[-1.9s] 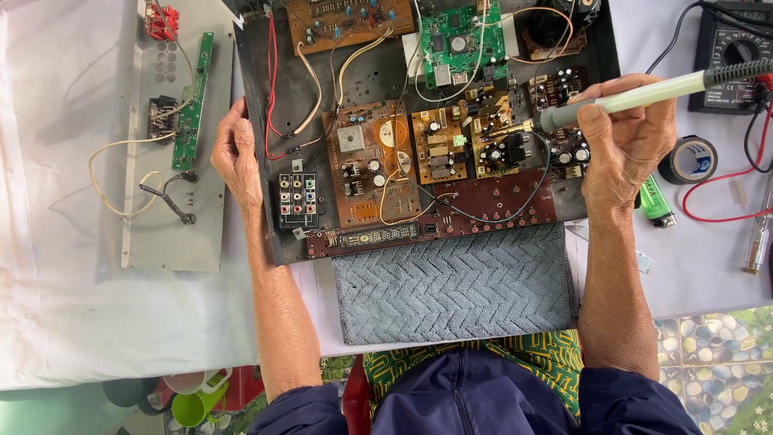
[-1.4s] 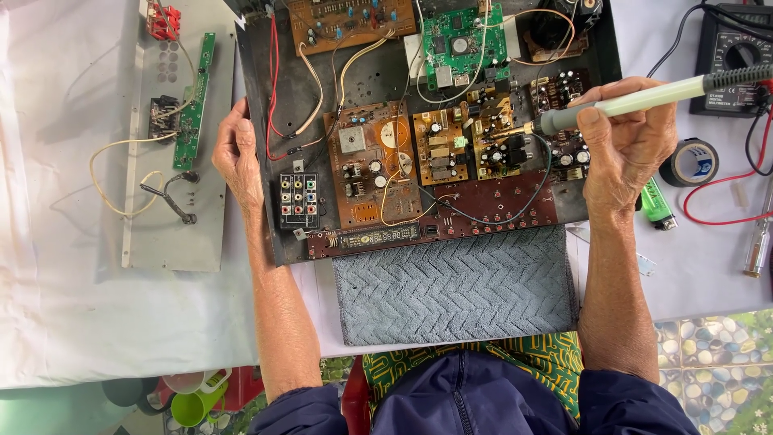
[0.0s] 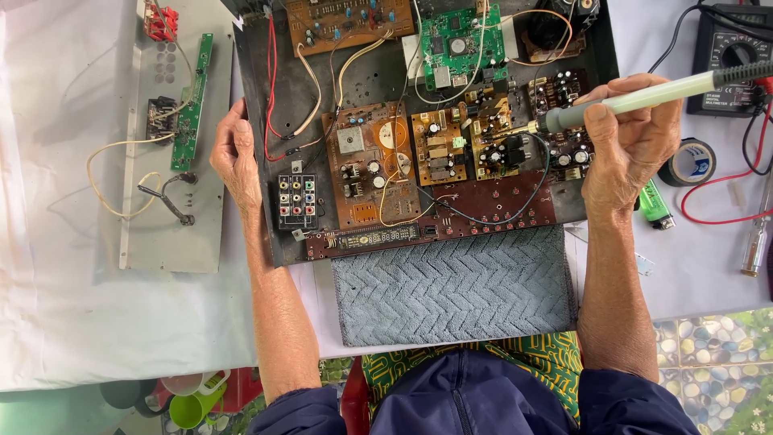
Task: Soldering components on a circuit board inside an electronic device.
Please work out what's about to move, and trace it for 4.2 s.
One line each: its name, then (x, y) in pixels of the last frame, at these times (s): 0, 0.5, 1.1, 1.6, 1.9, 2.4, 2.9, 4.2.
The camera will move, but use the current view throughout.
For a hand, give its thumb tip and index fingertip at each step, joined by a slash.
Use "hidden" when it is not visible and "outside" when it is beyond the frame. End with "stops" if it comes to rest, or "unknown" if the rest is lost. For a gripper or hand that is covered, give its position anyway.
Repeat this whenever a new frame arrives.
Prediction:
soldering iron with pale green and grey handle: (633, 100) (632, 100) (637, 100) (664, 97) (674, 94) (650, 97) (653, 98) (656, 93)
right hand: (599, 100)/(620, 92) (595, 102)/(614, 94) (601, 100)/(621, 92) (632, 91)/(654, 84) (643, 88)/(659, 85) (614, 94)/(634, 86) (619, 95)/(639, 87) (617, 91)/(638, 81)

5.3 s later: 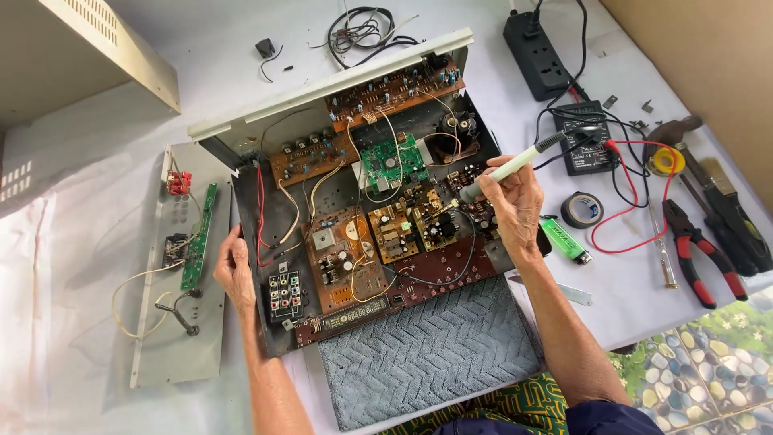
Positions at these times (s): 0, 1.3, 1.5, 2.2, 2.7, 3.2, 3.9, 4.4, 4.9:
soldering iron with pale green and grey handle: (501, 173) (498, 193) (501, 171) stops

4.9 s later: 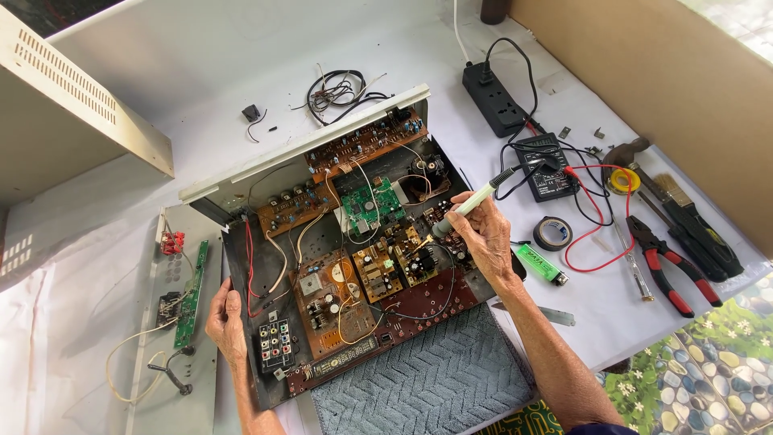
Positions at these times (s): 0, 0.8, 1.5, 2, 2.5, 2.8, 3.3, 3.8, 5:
soldering iron with pale green and grey handle: (469, 205) (469, 205) (468, 205) (468, 205) (467, 207) (468, 205) (468, 206) (468, 206) (484, 199)
right hand: (449, 216)/(455, 203) (449, 215)/(455, 203) (449, 215)/(454, 204) (449, 216)/(454, 204) (449, 216)/(454, 205) (449, 215)/(454, 204) (449, 214)/(455, 203) (450, 214)/(455, 203) (464, 197)/(473, 192)

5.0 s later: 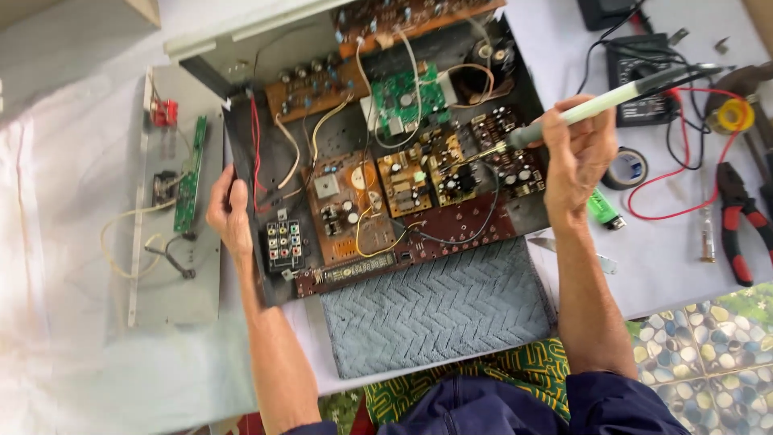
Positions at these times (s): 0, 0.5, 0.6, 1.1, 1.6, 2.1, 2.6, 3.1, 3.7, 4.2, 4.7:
soldering iron with pale green and grey handle: (580, 112) (590, 116) (599, 114) (590, 117) (585, 118) (570, 125) (546, 131) (542, 131) (535, 132) (546, 129) (574, 126)
right hand: (553, 105)/(565, 99) (572, 109)/(579, 110) (576, 111)/(584, 110) (566, 116)/(575, 113) (564, 117)/(573, 111) (546, 126)/(554, 120) (521, 134)/(528, 128) (520, 132)/(527, 128) (511, 139)/(518, 130) (524, 134)/(531, 125) (549, 126)/(558, 121)

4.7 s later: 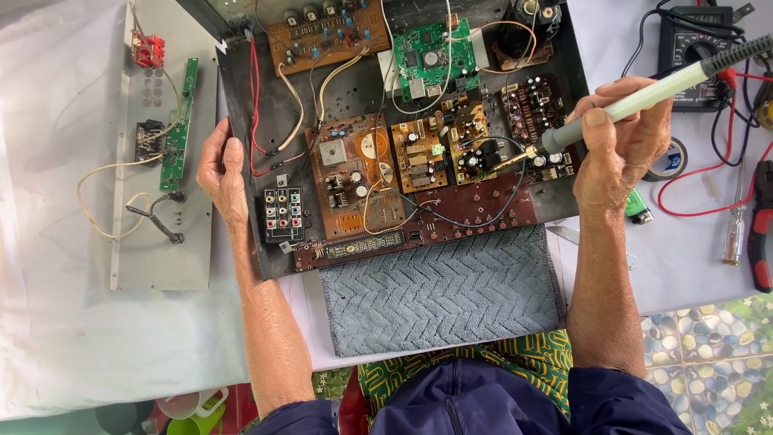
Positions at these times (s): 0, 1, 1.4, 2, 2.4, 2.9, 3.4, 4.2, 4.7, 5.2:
soldering iron with pale green and grey handle: (624, 106) (607, 108) (598, 113) (583, 114) (582, 112) (578, 115) (586, 112) (559, 119) (543, 125) (538, 128)
right hand: (596, 105)/(604, 100) (576, 111)/(584, 102) (569, 116)/(580, 104) (555, 116)/(562, 103) (556, 114)/(563, 103) (550, 117)/(559, 107) (559, 113)/(570, 103) (528, 129)/(542, 111) (513, 137)/(526, 119) (514, 138)/(525, 123)

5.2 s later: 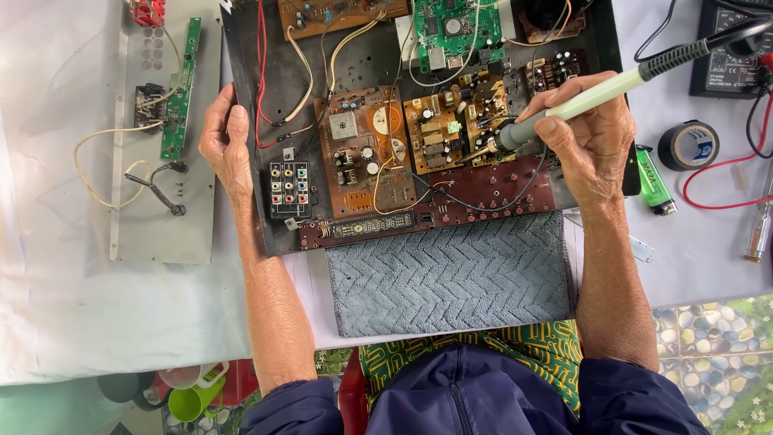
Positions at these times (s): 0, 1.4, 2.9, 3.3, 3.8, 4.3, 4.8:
soldering iron with pale green and grey handle: (572, 106) (623, 90) (673, 88) (656, 85) (644, 89) (668, 85) (666, 88)
right hand: (545, 116)/(557, 101) (589, 86)/(616, 78) (654, 79)/(665, 78) (621, 75)/(638, 72) (615, 77)/(634, 76) (638, 73)/(651, 72) (638, 76)/(649, 76)

